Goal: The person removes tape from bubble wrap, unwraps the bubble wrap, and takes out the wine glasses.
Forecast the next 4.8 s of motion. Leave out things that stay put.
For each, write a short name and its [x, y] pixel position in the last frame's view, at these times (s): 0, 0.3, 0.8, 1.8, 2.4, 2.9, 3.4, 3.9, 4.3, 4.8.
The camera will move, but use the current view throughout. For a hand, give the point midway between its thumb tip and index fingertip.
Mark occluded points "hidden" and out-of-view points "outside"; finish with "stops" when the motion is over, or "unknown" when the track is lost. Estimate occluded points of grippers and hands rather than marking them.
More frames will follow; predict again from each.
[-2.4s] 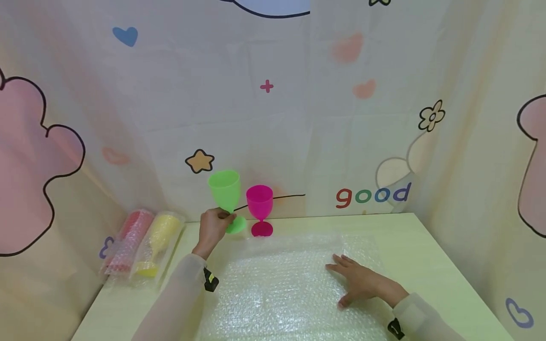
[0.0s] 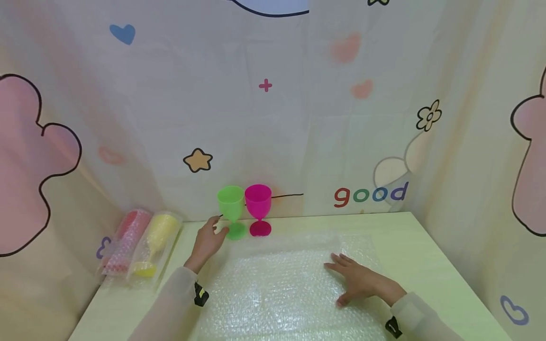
yellow plastic wine glass: [156, 242] [156, 242] [156, 242] [162, 240] [162, 242] [163, 230] [184, 219] [215, 222] [247, 239] [271, 264]
clear bubble wrap sheet: [154, 249] [154, 249] [154, 249] [162, 246] [162, 248] [163, 236] [183, 227] [215, 234] [245, 251] [269, 276]
left hand: [230, 219] [226, 222] [194, 227] [171, 239] [169, 238] [167, 231] [185, 224] [211, 228] [241, 239] [263, 262]

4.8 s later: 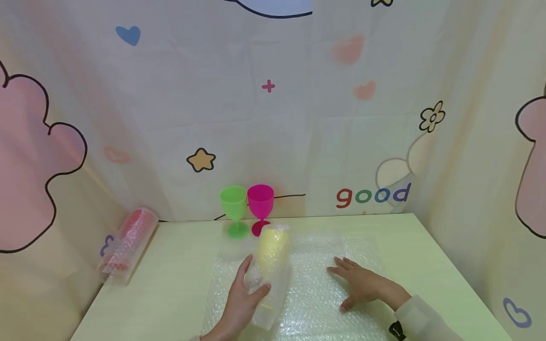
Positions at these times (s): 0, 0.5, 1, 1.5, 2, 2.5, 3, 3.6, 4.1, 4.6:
yellow plastic wine glass: [271, 262] [286, 267] [291, 268] stops
clear bubble wrap sheet: [270, 274] [286, 278] [293, 279] stops
left hand: [264, 261] [280, 264] [286, 265] [290, 267] unknown

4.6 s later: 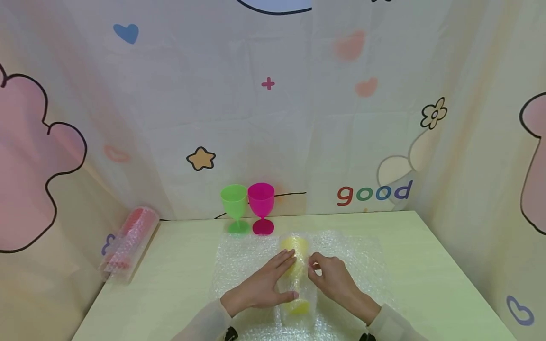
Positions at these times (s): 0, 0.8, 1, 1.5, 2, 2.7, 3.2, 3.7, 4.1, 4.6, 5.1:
clear bubble wrap sheet: [297, 278] [297, 277] [296, 277] [297, 278] [299, 279] [299, 279] [303, 278] [302, 278] [291, 279] [286, 279] [286, 280]
left hand: [299, 268] [304, 264] [303, 264] [293, 264] [291, 264] [297, 264] [310, 265] [315, 265] [299, 265] [285, 266] [304, 256]
right hand: [309, 262] [309, 261] [307, 259] [316, 255] [317, 257] [316, 267] [320, 270] [315, 271] stops

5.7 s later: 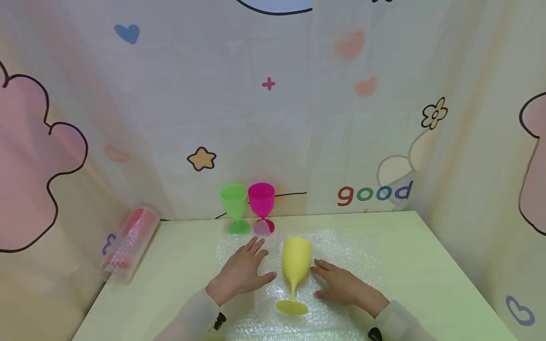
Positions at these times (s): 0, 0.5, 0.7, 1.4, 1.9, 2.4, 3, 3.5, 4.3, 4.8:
yellow plastic wine glass: [296, 268] [296, 268] [296, 268] [296, 268] [296, 268] [300, 270] [300, 269] [295, 254] [280, 209] [241, 192]
left hand: [275, 257] [259, 263] [253, 270] [257, 263] [288, 281] [299, 291] [299, 291] [295, 277] [284, 234] [252, 215]

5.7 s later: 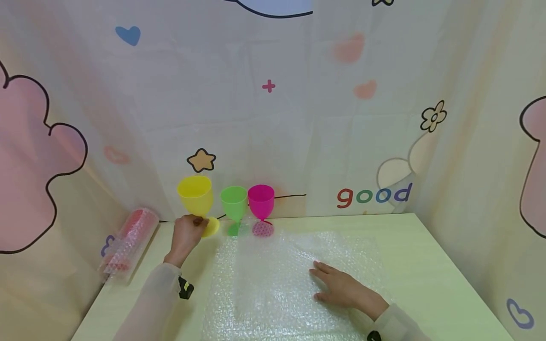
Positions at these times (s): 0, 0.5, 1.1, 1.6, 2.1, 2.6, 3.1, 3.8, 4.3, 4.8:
yellow plastic wine glass: [199, 203] [201, 211] [205, 214] [206, 213] [212, 216] stops
left hand: [214, 218] [215, 227] [218, 230] [220, 228] [213, 235] [201, 234] [165, 225] [149, 236] stops

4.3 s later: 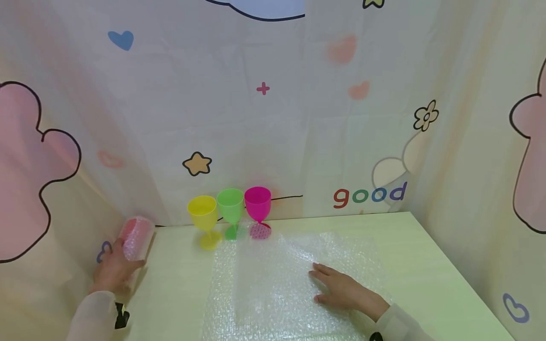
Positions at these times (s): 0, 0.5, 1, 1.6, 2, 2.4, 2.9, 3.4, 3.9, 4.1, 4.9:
red wine glass in bubble wrap: [129, 250] [136, 250] [141, 237] [162, 220] [201, 218] [239, 225] [268, 243] [273, 259] [275, 265] [277, 268] [285, 272]
left hand: [146, 244] [148, 244] [151, 234] [168, 223] [205, 222] [240, 228] [269, 242] [273, 253] [277, 258] [279, 260] [285, 266]

